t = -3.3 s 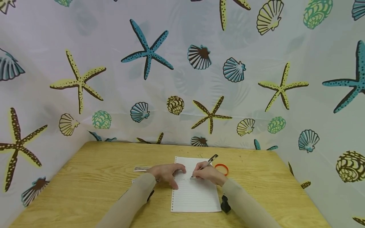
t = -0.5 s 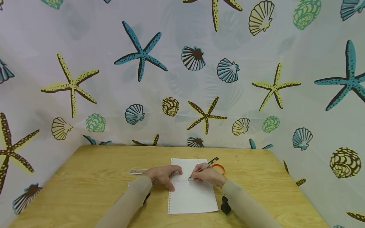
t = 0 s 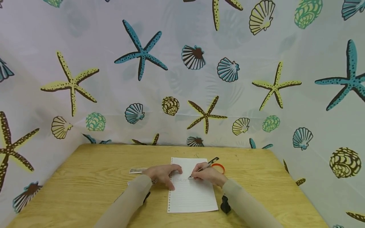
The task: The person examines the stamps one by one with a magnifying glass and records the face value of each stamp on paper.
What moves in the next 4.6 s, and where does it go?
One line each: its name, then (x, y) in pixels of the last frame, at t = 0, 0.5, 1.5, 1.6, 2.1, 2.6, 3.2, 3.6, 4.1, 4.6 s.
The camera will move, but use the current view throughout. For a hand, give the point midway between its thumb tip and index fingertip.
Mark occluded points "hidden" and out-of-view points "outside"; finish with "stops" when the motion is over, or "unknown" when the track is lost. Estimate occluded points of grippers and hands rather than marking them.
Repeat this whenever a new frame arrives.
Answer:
black pen: (204, 168) (203, 168) (204, 168) (203, 168) (203, 169) (203, 168) (203, 168) (204, 168) (207, 167) (213, 164)
right hand: (182, 169) (182, 169) (183, 170) (182, 170) (182, 170) (182, 171) (182, 171) (182, 170) (184, 166) (189, 161)

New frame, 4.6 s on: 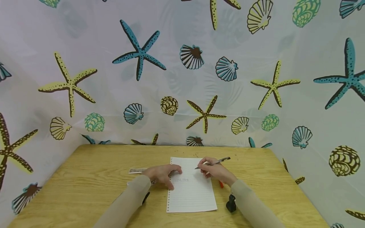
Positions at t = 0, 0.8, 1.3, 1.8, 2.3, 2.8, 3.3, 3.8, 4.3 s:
black pen: (213, 163) (215, 168) (211, 174) (213, 173) (221, 174) (228, 174) (233, 175) stops
right hand: (188, 160) (191, 161) (194, 157) (197, 158) (203, 159) (210, 159) (214, 161) stops

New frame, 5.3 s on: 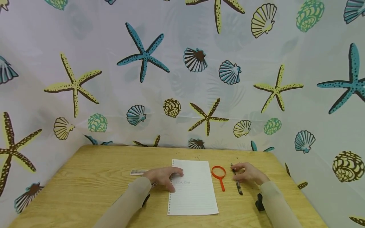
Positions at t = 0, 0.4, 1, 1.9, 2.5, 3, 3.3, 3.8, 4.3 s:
orange magnifying glass: (220, 177) (220, 177) (220, 177) (220, 177) (220, 176) (220, 176) (221, 175) (219, 171) (211, 168)
left hand: (171, 176) (172, 171) (159, 163) (154, 163) (157, 164) (156, 164) stops
right hand: (217, 166) (217, 163) (211, 170) (207, 175) (207, 176) (207, 176) (208, 175) (206, 172) (198, 170)

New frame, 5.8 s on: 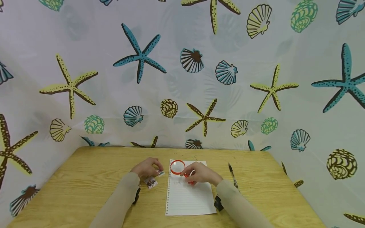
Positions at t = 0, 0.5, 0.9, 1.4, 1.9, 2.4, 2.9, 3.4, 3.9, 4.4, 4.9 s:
orange magnifying glass: (181, 171) (178, 172) (173, 174) (170, 175) (169, 176) (170, 176) (171, 178) (176, 174) (190, 173) (200, 173) (210, 172)
left hand: (153, 167) (153, 167) (152, 167) (153, 167) (152, 167) (152, 167) (153, 167) (153, 166) (159, 160) (167, 165) (170, 170)
right hand: (174, 172) (171, 173) (167, 175) (165, 176) (165, 177) (166, 177) (168, 179) (172, 176) (182, 174) (190, 174) (197, 174)

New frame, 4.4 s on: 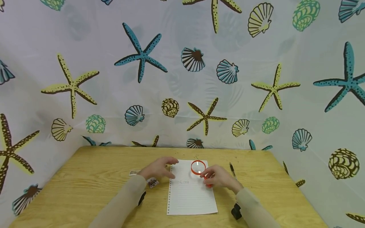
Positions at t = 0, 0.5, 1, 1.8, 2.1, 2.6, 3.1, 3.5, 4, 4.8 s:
orange magnifying glass: (201, 172) (211, 171) (217, 173) stops
left hand: (169, 164) (171, 169) (171, 173) (170, 177) stops
right hand: (191, 173) (198, 173) (202, 173) (204, 173) (204, 174) (204, 172) (207, 170) (213, 168) (219, 170) (218, 171)

